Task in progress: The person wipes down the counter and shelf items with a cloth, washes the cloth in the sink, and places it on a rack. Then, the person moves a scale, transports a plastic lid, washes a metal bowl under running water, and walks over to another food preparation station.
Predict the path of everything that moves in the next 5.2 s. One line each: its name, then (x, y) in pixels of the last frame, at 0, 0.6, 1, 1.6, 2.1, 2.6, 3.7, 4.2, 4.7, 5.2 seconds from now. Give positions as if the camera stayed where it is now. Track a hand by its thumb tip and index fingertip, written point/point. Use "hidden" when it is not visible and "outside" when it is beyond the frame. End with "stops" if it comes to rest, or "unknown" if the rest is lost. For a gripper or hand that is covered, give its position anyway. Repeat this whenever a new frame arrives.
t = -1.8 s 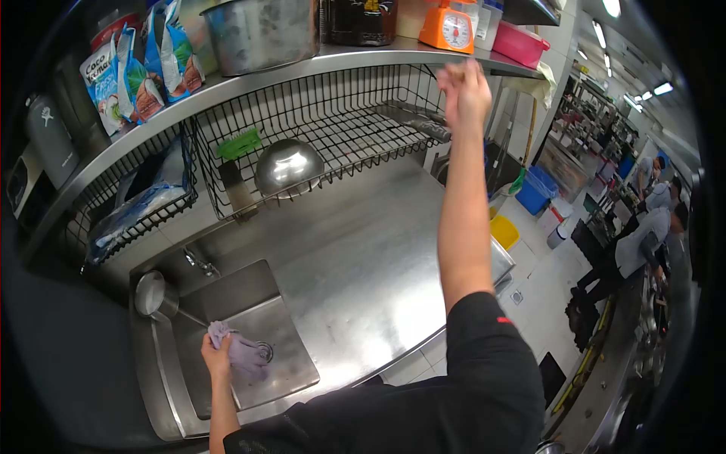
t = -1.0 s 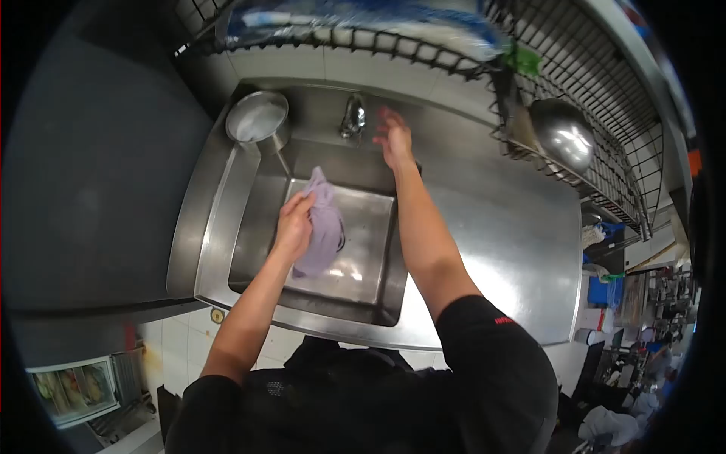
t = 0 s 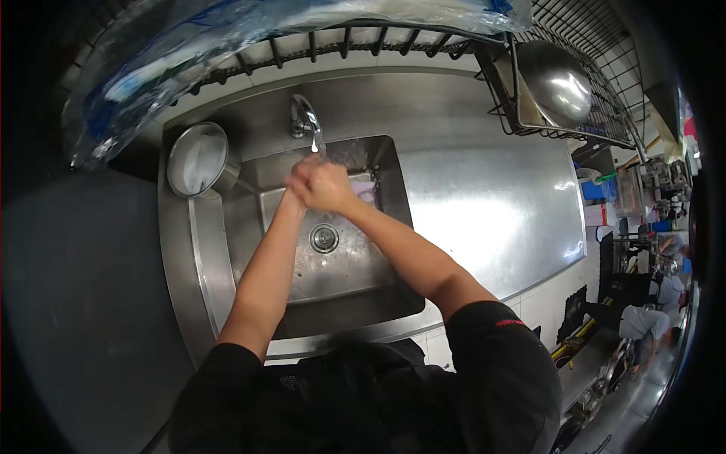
lilac cloth: (356, 188) (330, 187) (351, 189) (326, 195) (326, 176) (355, 175) (335, 191) (334, 216) (292, 236) (352, 246)
left hand: (315, 150)/(324, 151) (310, 153)/(315, 154) (304, 173)/(320, 170) (304, 183)/(304, 182) (331, 171)/(325, 156) (333, 177)/(331, 154) (334, 191)/(331, 180) (345, 220)/(349, 208) (288, 201)/(302, 200) (341, 234)/(342, 223)
right hand: (304, 158)/(312, 162) (322, 158)/(330, 165) (299, 178)/(306, 176) (334, 185)/(339, 177) (325, 177)/(318, 162) (378, 158)/(374, 159) (329, 102)/(312, 129) (334, 177)/(319, 183) (283, 236)/(298, 222) (341, 194)/(309, 210)

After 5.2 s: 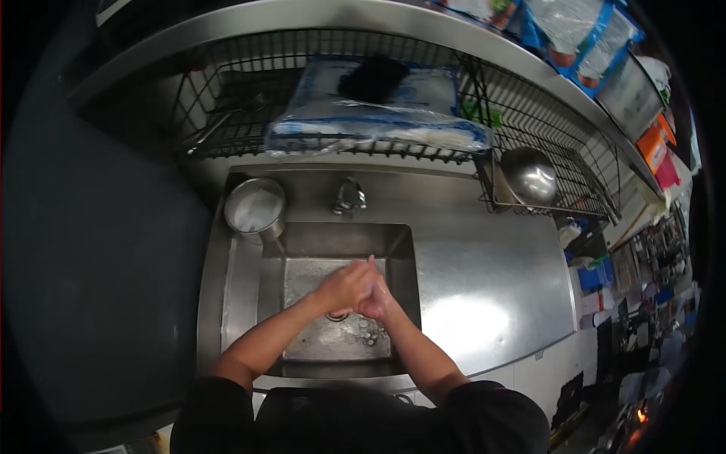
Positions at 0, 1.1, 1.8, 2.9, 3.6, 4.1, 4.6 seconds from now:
lilac cloth: (372, 295) (280, 276) (358, 314) outside outside outside outside
left hand: (366, 284)/(369, 274) (359, 254)/(341, 264) (373, 292)/(368, 300) outside outside outside (570, 453)/(570, 449)
right hand: (371, 254)/(343, 264) (299, 295)/(298, 286) (360, 344)/(361, 335) outside outside outside outside

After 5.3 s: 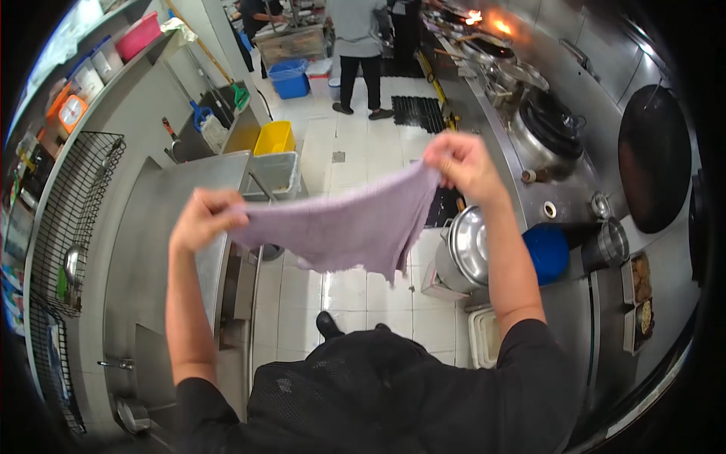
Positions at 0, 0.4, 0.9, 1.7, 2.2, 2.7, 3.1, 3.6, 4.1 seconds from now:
lilac cloth: (346, 227) (351, 172) (343, 249) (306, 197) (279, 121) (323, 202) (330, 260) (299, 271) (222, 268)
left hand: (243, 210)/(240, 209) (270, 171)/(316, 167) (305, 232)/(312, 222) (246, 193)/(246, 187) (198, 134)/(190, 127) (248, 184)/(253, 186) (303, 220)/(312, 226) (272, 260)/(275, 254) (145, 268)/(165, 244)
right hand: (429, 153)/(427, 155) (424, 155)/(383, 152) (400, 239)/(389, 227) (361, 153)/(357, 144) (354, 75)/(358, 58) (364, 150)/(373, 147) (306, 235)/(309, 232) (313, 262)/(294, 247) (204, 223)/(206, 223)

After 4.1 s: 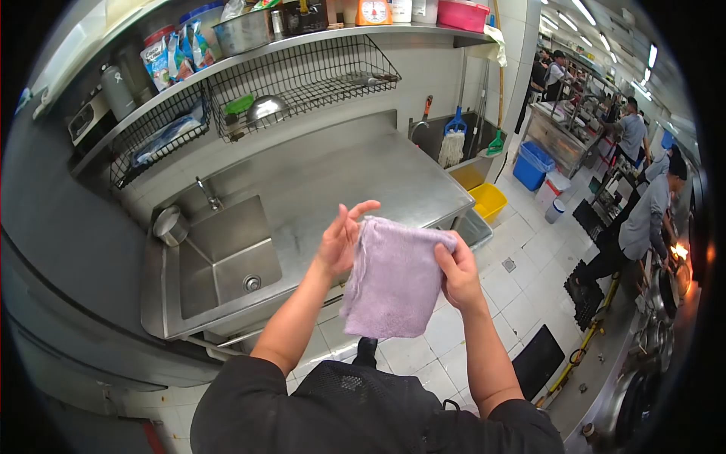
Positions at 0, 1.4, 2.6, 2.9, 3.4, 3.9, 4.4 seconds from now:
lilac cloth: (394, 278) (294, 138) (242, 256) (235, 248) (215, 124) (244, 125) (240, 125)
dark rectangular sharpening stone: (236, 125) (236, 125) (234, 129) (240, 123) (286, 98) stops
left hand: (346, 212)/(382, 217) (271, 126)/(283, 119) (221, 240)/(229, 240) (218, 230)/(227, 229) (198, 111)/(209, 110) (232, 100)/(225, 100) (223, 106)/(223, 99)
right hand: (433, 248)/(431, 246) (405, 266)/(413, 268) (221, 131)/(231, 121) (231, 124)/(235, 120) (282, 104)/(293, 88) (285, 103)/(293, 89) (254, 119)/(251, 118)

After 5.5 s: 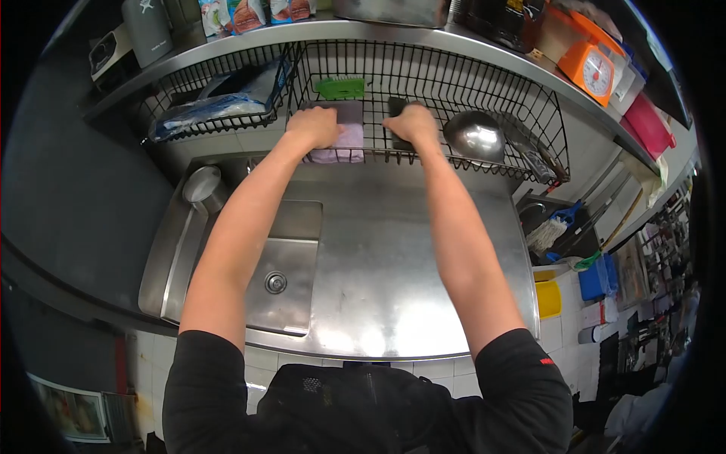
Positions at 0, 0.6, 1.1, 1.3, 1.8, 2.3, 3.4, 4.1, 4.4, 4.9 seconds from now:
dark rectangular sharpening stone: (400, 123) (383, 140) stops
left hand: (343, 129)/(328, 117) (358, 92)/(359, 89) (352, 90)/(344, 90) (376, 103)/(373, 100) (311, 273)/(299, 258) (425, 314)/(429, 299) (279, 233)/(281, 235) (276, 202)/(279, 207) (279, 183)/(281, 188) (237, 277)/(232, 263)
right hand: (386, 123)/(403, 117) (398, 128)/(408, 121) (439, 391)/(442, 410) (428, 411)/(424, 419) (509, 337)/(518, 333) (374, 226)/(379, 221) (279, 270)/(282, 271) (274, 213)/(266, 227) (280, 294)/(292, 289) (261, 291)/(272, 272)

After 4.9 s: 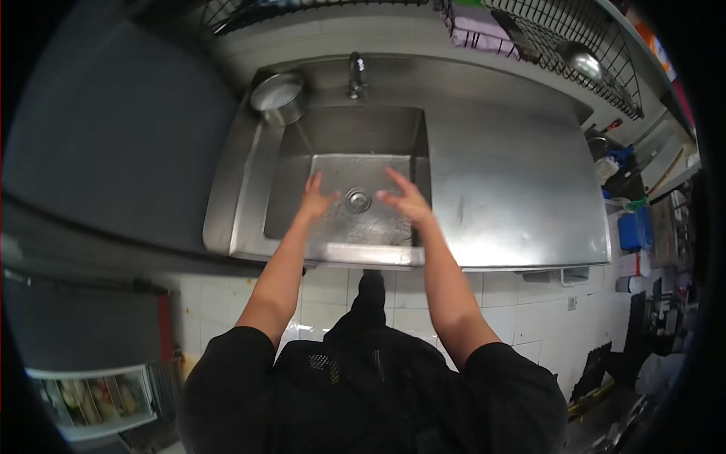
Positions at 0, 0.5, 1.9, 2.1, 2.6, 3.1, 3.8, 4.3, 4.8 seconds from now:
left hand: (336, 183)/(324, 169) (274, 373)/(282, 372) outside outside (239, 416)/(245, 416) (307, 356)/(309, 345) (375, 368)/(381, 356) (280, 448)/(286, 446) outside
right hand: (383, 190)/(389, 170) (456, 342)/(463, 329) (212, 391)/(215, 387) (211, 387)/(209, 379) (183, 332)/(183, 328) (210, 422)/(210, 421) (275, 437)/(277, 435) (225, 418)/(225, 415) outside

